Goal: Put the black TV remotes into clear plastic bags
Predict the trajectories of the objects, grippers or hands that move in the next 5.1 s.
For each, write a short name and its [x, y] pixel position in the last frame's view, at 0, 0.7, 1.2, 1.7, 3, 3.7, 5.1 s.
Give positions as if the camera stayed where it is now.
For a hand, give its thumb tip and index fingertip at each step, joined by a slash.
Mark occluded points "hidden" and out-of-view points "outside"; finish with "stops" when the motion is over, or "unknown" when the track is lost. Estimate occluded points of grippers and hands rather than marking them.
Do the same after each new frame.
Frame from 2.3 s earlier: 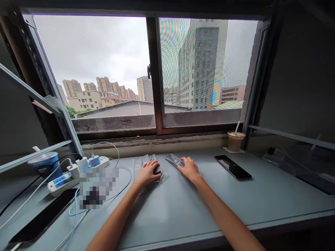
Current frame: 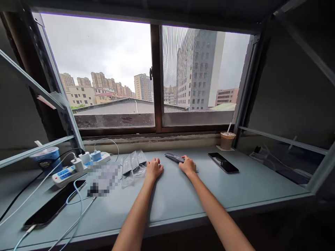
black TV remote: [176, 159] [165, 156] [156, 161] [153, 169] [157, 168] [167, 162] [190, 157]
clear plastic bag: [176, 159] [168, 155] [167, 157] [165, 165] [163, 166] [166, 162] [176, 176]
left hand: [161, 165]/[160, 165] [169, 164]/[170, 150] [160, 163]/[158, 157] [157, 169]/[158, 162] [160, 168]/[161, 160] [155, 166]/[156, 160] [161, 174]/[166, 174]
right hand: [181, 163]/[181, 158] [178, 160]/[171, 154] [184, 151]/[178, 151] [176, 157]/[174, 160] [172, 162]/[172, 165] [182, 153]/[181, 157] [192, 157]/[197, 156]

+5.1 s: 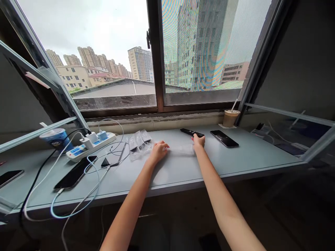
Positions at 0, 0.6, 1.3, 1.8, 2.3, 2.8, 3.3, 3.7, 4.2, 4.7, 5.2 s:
black TV remote: [146, 137] [146, 137] [146, 139] [147, 138] [149, 138] [154, 142] [174, 139] [174, 141] [165, 142] [159, 142] [160, 143]
clear plastic bag: [179, 149] [171, 144] [179, 139] stops
clear plastic bag: [148, 141] [148, 141] [147, 141] [148, 140] [151, 140] [159, 142] [177, 136] [176, 137] [172, 138] [167, 137] [169, 140]
left hand: [165, 150]/[169, 149] [160, 142]/[163, 139] [153, 143]/[148, 137] [154, 146]/[154, 146] [161, 142]/[163, 143] [168, 142]/[170, 142] [169, 147]/[168, 135] [171, 149]/[169, 146] [165, 147]/[164, 141] [158, 145]/[160, 139] [161, 145]/[164, 138]
right hand: [194, 135]/[198, 134] [171, 142]/[171, 140] [187, 139]/[187, 134] [184, 140]/[184, 136] [176, 141]/[174, 138] [171, 142]/[168, 142] [191, 128]/[188, 127] [184, 129]/[182, 127] [185, 130]/[182, 132] [178, 134]/[176, 137] [175, 136]/[174, 138]

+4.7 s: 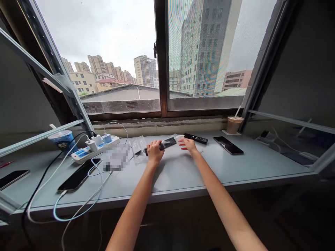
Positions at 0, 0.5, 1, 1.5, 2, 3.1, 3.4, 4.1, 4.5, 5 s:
black TV remote: [196, 139] [196, 139] [196, 139] [196, 139] [196, 139] [196, 139] [196, 139] [196, 139] [202, 139] [203, 138]
black TV remote: [162, 146] [164, 147] [162, 145] [167, 145] [170, 142] [195, 140] [194, 140] [194, 140] [198, 141] [199, 141]
clear plastic bag: [171, 142] [172, 144] [168, 145] [170, 144] [169, 142] [181, 153] [181, 154] [181, 154] [180, 153] [177, 150]
left hand: [161, 149]/[163, 143] [164, 149]/[167, 142] [162, 147]/[167, 142] [161, 146]/[164, 142] [158, 146]/[161, 141] [166, 149]/[168, 148] [166, 151]/[169, 151] [167, 152]/[169, 152] [166, 150]/[168, 148] [165, 146]/[169, 146]
right hand: [181, 138]/[179, 142] [179, 141]/[177, 142] [176, 142]/[176, 143] [181, 140]/[180, 141] [181, 138]/[181, 139] [204, 140]/[208, 137] [200, 140]/[206, 137] [192, 143]/[191, 141] [191, 140]/[192, 138] [176, 146]/[175, 145]

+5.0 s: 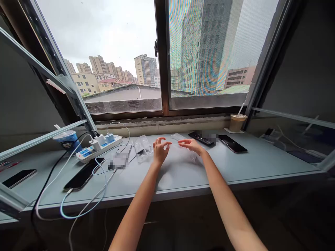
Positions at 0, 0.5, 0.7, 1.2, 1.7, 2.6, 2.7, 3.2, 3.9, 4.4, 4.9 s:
clear plastic bag: [183, 139] [183, 139] [183, 139] [183, 139] [183, 139] [183, 139] [183, 139] [184, 143] [183, 147] [182, 143] [182, 143]
clear plastic bag: [179, 149] [179, 149] [177, 139] [186, 139] [185, 141] [184, 141] [184, 140] [183, 142] [182, 147] [181, 142] [182, 142]
left hand: [168, 145]/[171, 145] [163, 143]/[166, 140] [157, 143]/[160, 141] [159, 150]/[157, 147] [159, 151]/[156, 146] [160, 151]/[156, 150] [160, 151]/[156, 150] [174, 151]/[176, 146] [174, 149]/[174, 143] [170, 147]/[172, 138] [171, 148]/[171, 137]
right hand: [178, 145]/[177, 144] [179, 146]/[177, 146] [185, 137]/[183, 139] [198, 135]/[193, 135] [194, 142]/[193, 139] [184, 146]/[183, 144] [185, 146]/[183, 145] [184, 146]/[182, 142] [186, 144]/[182, 145] [186, 141]/[182, 139] [196, 139]/[189, 138]

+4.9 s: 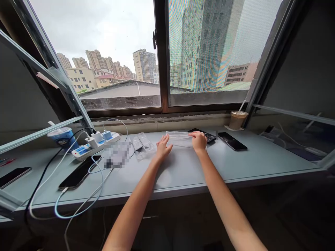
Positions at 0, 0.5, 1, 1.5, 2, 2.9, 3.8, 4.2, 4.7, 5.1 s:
left hand: [170, 146]/[170, 134] [174, 150]/[177, 147] [173, 150]/[175, 144] [173, 150]/[175, 145] [173, 148]/[174, 145] [176, 149]/[177, 149] [176, 149]/[176, 147] [181, 153]/[183, 149] stops
right hand: [195, 137]/[188, 136] [194, 141]/[186, 140] [196, 142]/[188, 140] [191, 141]/[188, 142] [192, 145]/[189, 143] [185, 148]/[184, 145] [190, 147]/[185, 143] [184, 145]/[184, 145] [185, 142]/[187, 140] [191, 143]/[190, 142]

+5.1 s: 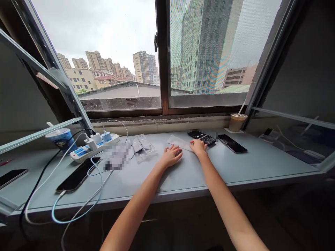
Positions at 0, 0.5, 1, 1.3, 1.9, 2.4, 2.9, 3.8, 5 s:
black TV remote in clear bag: [144, 143] [144, 143] [144, 143] [145, 143] [145, 144] [149, 146] [158, 146] [166, 144] [163, 144]
clear plastic bag: [183, 144] [185, 146] [184, 145] [187, 142] stops
clear plastic bag: [182, 144] [185, 146] [184, 145] [187, 142] stops
left hand: [182, 154]/[182, 152] [182, 154]/[183, 153] [178, 150]/[178, 149] [160, 149]/[155, 145] [161, 150]/[159, 140] [159, 146]/[164, 137] [167, 146]/[170, 137] [170, 144]/[168, 139] [169, 146]/[167, 140]
right hand: [191, 145]/[191, 144] [190, 147]/[191, 144] [190, 146]/[190, 144] [193, 141]/[193, 137] [181, 143]/[178, 141] [175, 149]/[173, 144] [174, 144]/[172, 146] [197, 129]/[193, 128] [191, 131]/[184, 136]

